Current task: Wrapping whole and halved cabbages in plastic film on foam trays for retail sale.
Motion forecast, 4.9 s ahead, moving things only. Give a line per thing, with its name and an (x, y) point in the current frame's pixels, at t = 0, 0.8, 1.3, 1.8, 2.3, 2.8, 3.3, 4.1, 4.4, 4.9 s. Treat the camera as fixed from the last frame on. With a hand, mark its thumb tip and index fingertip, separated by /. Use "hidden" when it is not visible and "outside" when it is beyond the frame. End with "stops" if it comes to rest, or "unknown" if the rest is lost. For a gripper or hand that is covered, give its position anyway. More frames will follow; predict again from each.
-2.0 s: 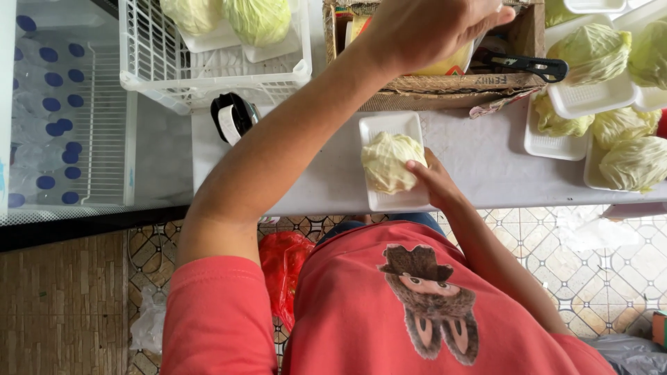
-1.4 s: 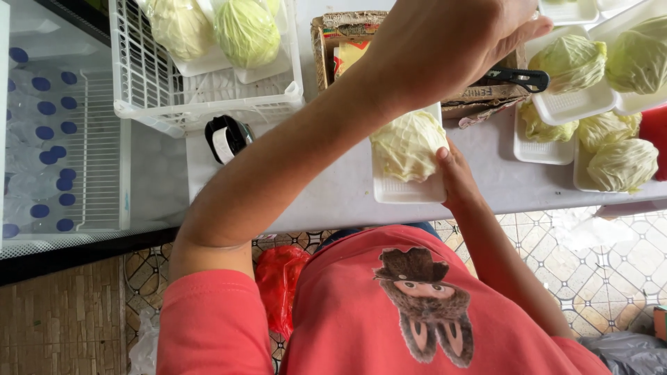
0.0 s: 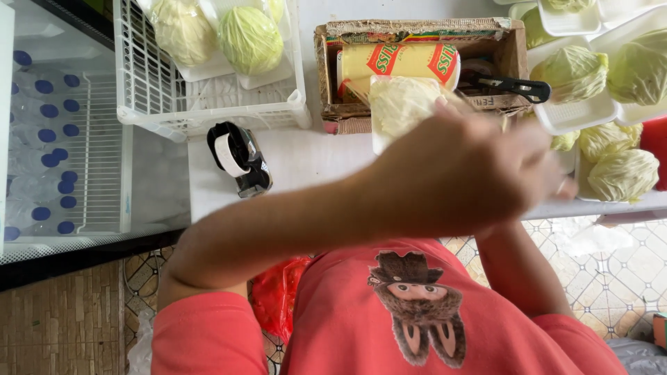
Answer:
pale cabbage on white foam tray: (404, 109) (405, 119) (404, 120) (404, 121) (403, 123) (402, 131) (404, 137) (399, 170) (404, 187) (406, 190)
black-handled knife: (514, 87) (514, 87) (514, 87) (514, 87) (514, 87) (514, 87) (514, 87) (520, 84) (502, 82) (486, 67)
left hand: (559, 178)/(513, 176) (403, 175)/(402, 177) (405, 174)/(411, 164) (372, 208)/(375, 212) (370, 136)/(382, 143) (351, 100)/(383, 125) (406, 154)/(393, 132) (399, 193)/(393, 164) (404, 208)/(402, 186) (404, 209)/(399, 184)
right hand: (430, 107)/(426, 111) (424, 101)/(419, 102) (428, 108)/(422, 103) (431, 112)/(424, 104) (430, 119)/(426, 107) (422, 139)/(425, 123) (412, 163)/(435, 111) (513, 84)/(528, 57) (514, 88)/(522, 71) (501, 82)/(493, 68)

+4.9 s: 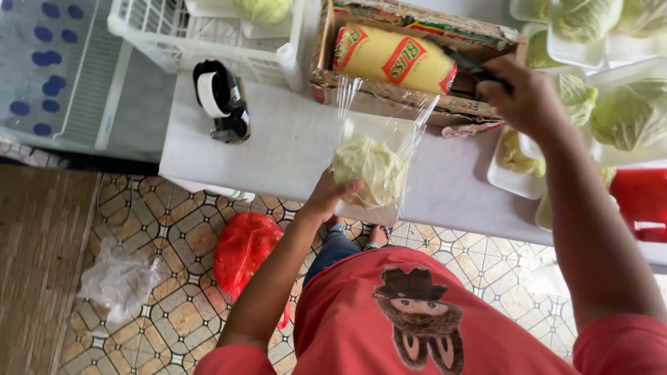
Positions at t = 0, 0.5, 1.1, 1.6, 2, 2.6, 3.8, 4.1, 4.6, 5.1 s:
pale cabbage on white foam tray: (370, 171) (360, 176) (347, 192) (381, 189) (391, 215) (397, 238) (397, 247) (398, 249) (398, 258) (400, 243)
black-handled knife: (474, 68) (415, 83) (517, 95) (504, 103) stops
left hand: (361, 186)/(367, 165) (351, 188)/(356, 168) (335, 204)/(333, 204) (384, 203)/(375, 181) (398, 245)/(386, 209) (390, 283)/(377, 222) (370, 152)/(365, 194) (372, 145)/(369, 159) (370, 122)/(370, 135) (390, 207)/(393, 209)
right hand: (486, 88)/(483, 73) (434, 92)/(428, 77) (533, 106)/(527, 107) (459, 144)/(435, 159) (427, 141)/(401, 149) (414, 165)/(393, 188) (415, 188)/(406, 211) (418, 187)/(411, 211) (431, 198)/(425, 234) (438, 180)/(428, 214)

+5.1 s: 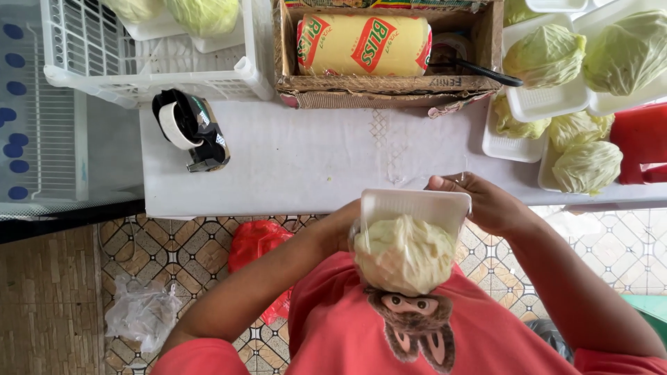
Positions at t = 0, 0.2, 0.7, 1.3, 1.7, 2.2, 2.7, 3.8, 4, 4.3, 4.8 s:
pale cabbage on white foam tray: (406, 246) (410, 256) (418, 265) (421, 269) (415, 261) (403, 253) (400, 253) (398, 254) (394, 226) (350, 178) (402, 183)
left hand: (389, 208)/(392, 209) (386, 217)/(396, 213) (391, 234)/(420, 216) (406, 224)/(409, 234) (395, 223)/(405, 229) (374, 219)/(380, 225) (369, 214)/(372, 219) (456, 217)/(408, 216) (422, 171)/(395, 192) (305, 124)/(322, 147) (337, 160)/(364, 159)
right hand: (433, 176)/(429, 212) (459, 158)/(475, 192) (501, 147)/(521, 191) (460, 189)/(487, 209) (433, 186)/(437, 201) (430, 187)/(430, 199) (450, 213)/(447, 219) (424, 201)/(416, 199) (423, 199)/(413, 196) (452, 176)/(438, 174) (470, 146)/(452, 157)

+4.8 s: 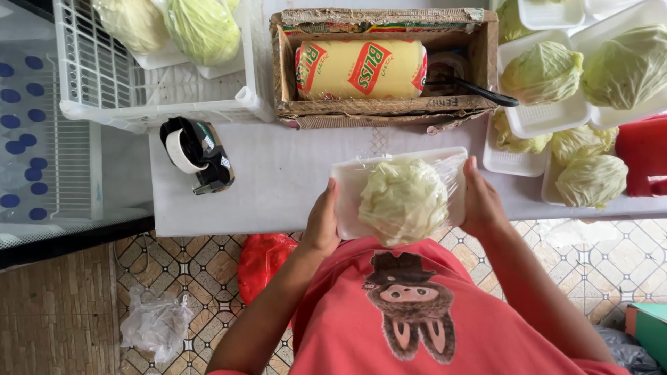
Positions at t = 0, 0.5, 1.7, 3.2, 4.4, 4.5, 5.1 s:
pale cabbage on white foam tray: (401, 198) (393, 236) (407, 261) (411, 271) (412, 275) (412, 274) (410, 268)
left hand: (335, 178)/(363, 175) (388, 201)/(382, 199) (397, 200)/(389, 205) (405, 205)/(399, 213) (397, 224)/(392, 226) (393, 207)/(390, 213) (389, 205)/(388, 210)
right hand: (468, 160)/(452, 169) (451, 183)/(426, 196) (444, 186)/(443, 199) (430, 216)/(426, 215) (436, 195)/(437, 209) (439, 195)/(440, 210) (448, 200)/(445, 218)

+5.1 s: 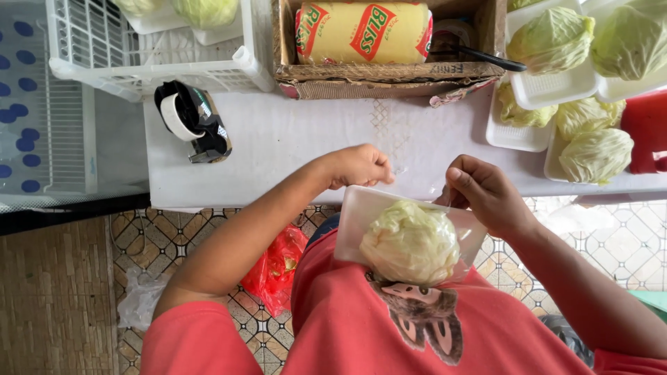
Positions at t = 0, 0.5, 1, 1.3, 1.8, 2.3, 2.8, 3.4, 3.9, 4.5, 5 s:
pale cabbage on white foam tray: (410, 240) (410, 244) (414, 246) (414, 247) (417, 253) (412, 254) (408, 259) (408, 252) (418, 250) (393, 152) (422, 140)
left hand: (389, 177)/(388, 182) (397, 216)/(394, 222) (395, 218)/(393, 224) (399, 217)/(393, 222) (399, 226)/(392, 231) (397, 226)/(393, 234) (388, 239)/(391, 241) (366, 185)/(377, 181) (422, 280)/(433, 208) (391, 181)/(367, 136) (436, 194)/(400, 147)
right hand: (450, 169)/(447, 188) (435, 170)/(436, 196) (444, 169)/(444, 187) (449, 193)/(431, 208) (432, 183)/(431, 189) (409, 224)/(426, 227) (404, 235)/(420, 234) (406, 226)/(411, 229) (419, 195)/(410, 201) (457, 157)/(438, 157) (511, 146)/(452, 128)

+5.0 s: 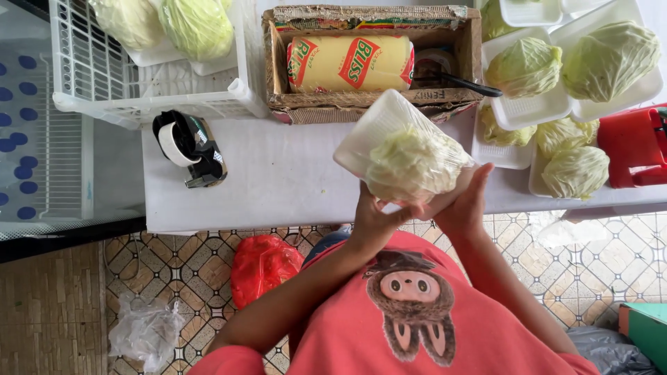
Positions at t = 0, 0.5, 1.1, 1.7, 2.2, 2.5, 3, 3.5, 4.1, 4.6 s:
pale cabbage on white foam tray: (409, 159) (394, 214) (395, 245) (395, 250) (398, 260) (401, 263) (407, 259) (409, 265) (407, 267) (404, 282)
left hand: (424, 211)/(389, 166) (375, 184)/(373, 185) (378, 206)/(368, 208) (387, 190)/(376, 200) (389, 197)/(381, 214) (397, 195)/(390, 213) (395, 198)/(388, 215) (401, 200)/(395, 216) (394, 192)/(393, 229) (381, 196)/(380, 207)
right hand: (491, 164)/(437, 148) (465, 164)/(414, 176) (468, 195)/(412, 214) (474, 209)/(415, 225) (483, 206)/(409, 222) (415, 214)/(408, 236) (425, 189)/(429, 204) (421, 227)/(425, 233) (411, 207)/(412, 216) (419, 224)/(421, 234)

